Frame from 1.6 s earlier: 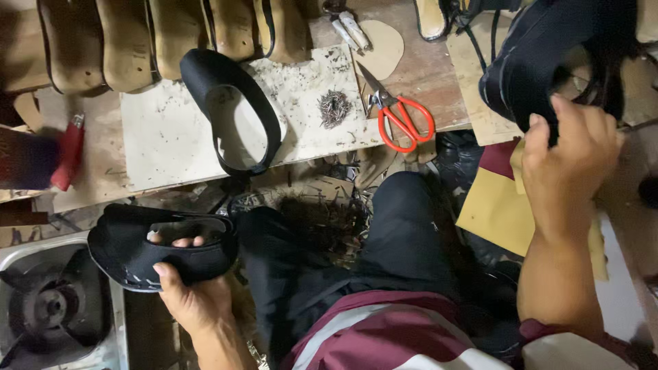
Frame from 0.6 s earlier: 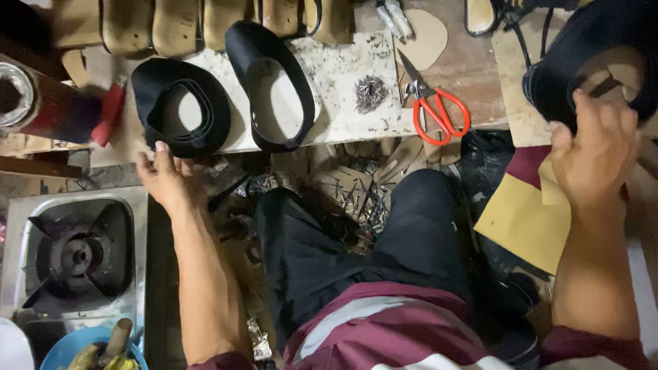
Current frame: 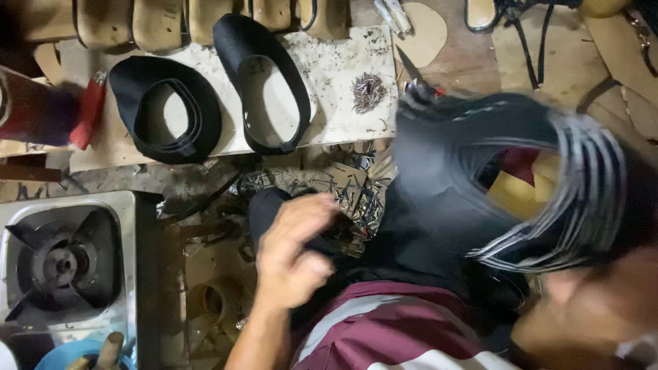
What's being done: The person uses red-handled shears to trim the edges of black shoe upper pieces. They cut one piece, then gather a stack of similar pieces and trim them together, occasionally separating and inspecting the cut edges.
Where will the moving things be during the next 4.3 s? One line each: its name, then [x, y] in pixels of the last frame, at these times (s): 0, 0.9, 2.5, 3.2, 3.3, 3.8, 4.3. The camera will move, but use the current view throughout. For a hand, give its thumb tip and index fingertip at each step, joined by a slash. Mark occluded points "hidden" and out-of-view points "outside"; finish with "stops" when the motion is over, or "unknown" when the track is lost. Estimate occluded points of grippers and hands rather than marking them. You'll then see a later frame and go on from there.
red-handled shears: [413, 72] [413, 72] [413, 72] [423, 97] [432, 98] [379, 212] [377, 220]
single black shoe upper: [262, 82] [262, 82] [264, 88] [284, 288] [271, 292] [343, 281] [309, 253]
thick stack of black shoe uppers: [519, 180] [373, 230] [559, 100] [540, 113] stops
left hand: [335, 262]/[333, 211] [356, 239]/[371, 217] [279, 162]/[275, 152] [294, 246]/[294, 230] [295, 261]/[289, 244] [332, 226]/[332, 216] [329, 249]/[306, 208]
right hand: [626, 251]/[605, 210] [413, 182]/[404, 171] [534, 148]/[555, 111] [435, 129]/[445, 98] [441, 130]/[451, 101] [368, 243]/[374, 224] [370, 248]/[377, 224]

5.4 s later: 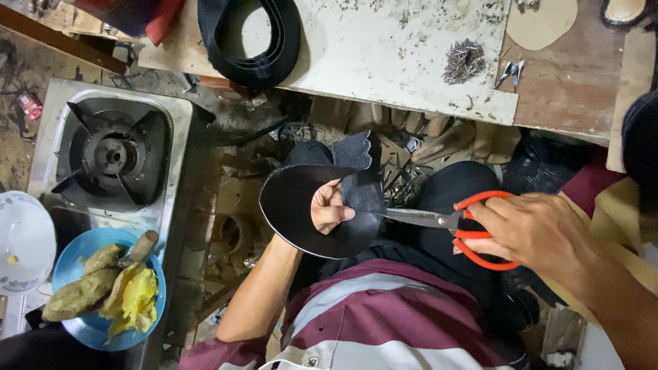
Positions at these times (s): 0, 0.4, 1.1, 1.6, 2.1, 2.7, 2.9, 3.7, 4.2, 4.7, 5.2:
red-handled shears: [454, 222] [445, 223] [435, 228] [410, 230] [408, 230] [408, 233] [412, 230] [431, 234] [427, 232] [425, 232] [420, 232]
single black shoe upper: [324, 203] [330, 212] [345, 218] [359, 225] [352, 225] [335, 234] [349, 227] [352, 237] [363, 247] [360, 247] [354, 245]
left hand: [348, 217]/[356, 176] [351, 208]/[354, 170] [360, 200]/[350, 173] [365, 206]/[353, 176] [362, 209]/[350, 180] [343, 197]/[341, 176] [340, 188]/[339, 176] [354, 204]/[346, 187] [361, 213]/[355, 191] [360, 213]/[354, 191] [362, 214]/[354, 201]
right hand: [467, 247]/[471, 207] [447, 250]/[456, 207] [435, 259]/[445, 221] [409, 252]/[424, 227] [402, 253]/[418, 226] [399, 255]/[414, 235] [402, 251]/[410, 238] [420, 261]/[438, 231] [417, 264]/[431, 222] [418, 259]/[430, 229] [413, 256]/[423, 233]

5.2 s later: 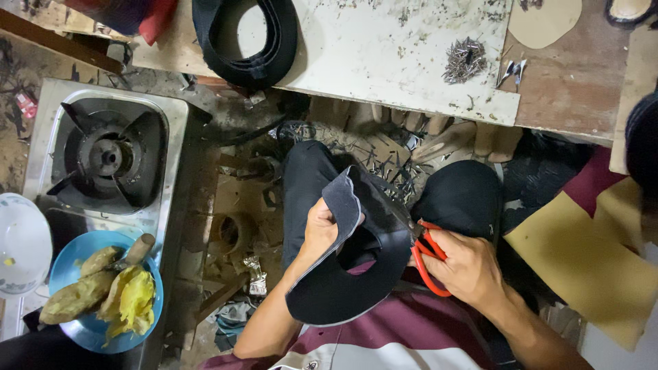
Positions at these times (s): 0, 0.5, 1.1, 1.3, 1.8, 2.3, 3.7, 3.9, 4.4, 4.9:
red-handled shears: [418, 236] [425, 232] [433, 221] [435, 222] [442, 227] [449, 220] [455, 190] [443, 211] [447, 240] [447, 247]
single black shoe upper: [353, 248] [328, 226] [324, 229] [311, 224] [306, 220] [314, 231] [390, 237] [377, 233] [368, 246] [364, 257]
left hand: [361, 216]/[352, 203] [358, 214]/[359, 197] [354, 217]/[350, 204] [348, 224]/[354, 187] [344, 226]/[356, 185] [349, 223]/[350, 199] [374, 257]/[387, 244] [355, 241]/[372, 230] [356, 249]/[376, 233] [356, 256]/[377, 243]
right hand: [412, 259]/[422, 236] [421, 255]/[439, 224] [430, 249]/[451, 210] [435, 252]/[453, 211] [441, 260]/[457, 216] [442, 245]/[460, 219] [429, 220]/[431, 201] [425, 240]/[438, 212] [447, 267]/[458, 223] [445, 269]/[458, 230]

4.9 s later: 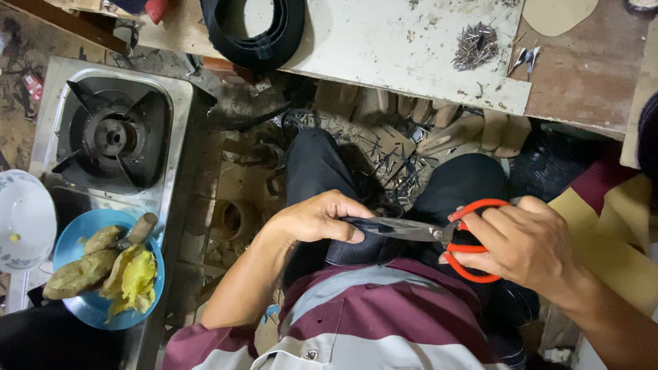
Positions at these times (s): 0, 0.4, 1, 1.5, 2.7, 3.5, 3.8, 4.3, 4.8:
red-handled shears: [449, 234] [449, 233] [474, 204] [445, 193] [403, 272] [462, 218] [489, 198] [507, 191] [531, 183]
single black shoe upper: [365, 243] [364, 244] [387, 194] [394, 164] [330, 207] [398, 192] [419, 186] [438, 174] [440, 174]
left hand: [357, 242]/[379, 229] [359, 243]/[382, 230] [360, 212]/[373, 198] [375, 219]/[371, 222] [372, 201]/[375, 176] [364, 192]/[367, 168] [359, 184]/[362, 160] [359, 210]/[373, 175] [384, 235]/[391, 224]
right hand: [447, 256]/[461, 218] [451, 253]/[463, 219] [454, 231]/[473, 205] [436, 208]/[425, 210] [393, 267]/[397, 249] [422, 240]/[438, 222] [444, 230]/[448, 215] [458, 211]/[467, 209] [483, 198]/[495, 181]

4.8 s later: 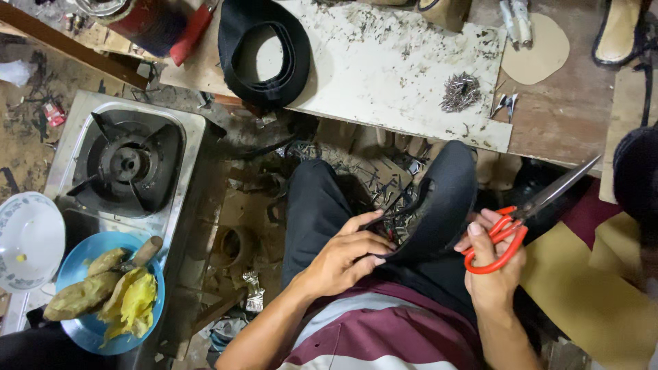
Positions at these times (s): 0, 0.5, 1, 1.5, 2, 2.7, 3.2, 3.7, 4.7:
red-handled shears: [517, 216] [427, 250] [432, 252] [435, 255] [433, 254] [428, 251] [431, 250] [430, 251] [434, 244]
single black shoe upper: [432, 206] [482, 128] outside outside outside outside outside outside hidden
thick stack of black shoe uppers: [637, 175] [637, 175] [637, 175] [637, 175] [637, 175] [649, 170] outside outside outside
left hand: [379, 262]/[386, 252] [434, 242]/[451, 239] outside [649, 230]/outside [644, 229]/outside [632, 224]/outside outside outside [588, 47]/outside
right hand: [473, 229]/[484, 213] [417, 252]/[427, 243] [431, 258]/[444, 250] [438, 264]/[446, 252] [433, 265]/[443, 252] [429, 265]/[436, 259] [432, 263]/[438, 256] [430, 262]/[436, 257] [429, 257]/[435, 247]

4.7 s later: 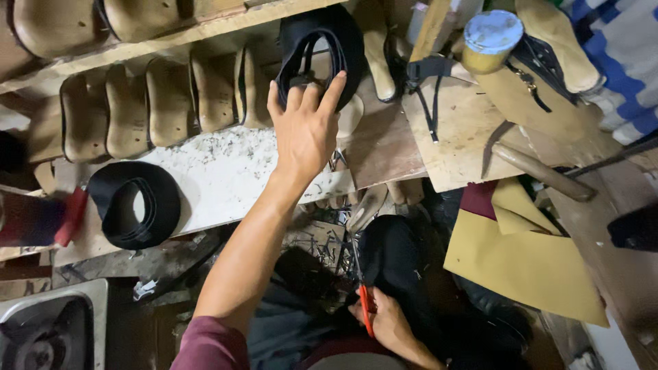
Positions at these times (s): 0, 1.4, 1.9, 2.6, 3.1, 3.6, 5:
red-handled shears: [362, 286] [389, 265] [398, 156] [393, 148] stops
thick stack of black shoe uppers: [319, 60] [321, 133] [320, 187] [497, 132] [465, 142] stops
left hand: [330, 116]/[341, 74] [297, 221]/[259, 167] [302, 251]/[274, 206] [469, 170]/[506, 145] [457, 231]/[469, 202] [416, 315]/[421, 300] [419, 321]/[425, 305]
right hand: [348, 305]/[354, 291] [381, 268]/[392, 254] [407, 165]/[414, 157] [452, 342]/[455, 333] outside [447, 350]/[460, 344] outside

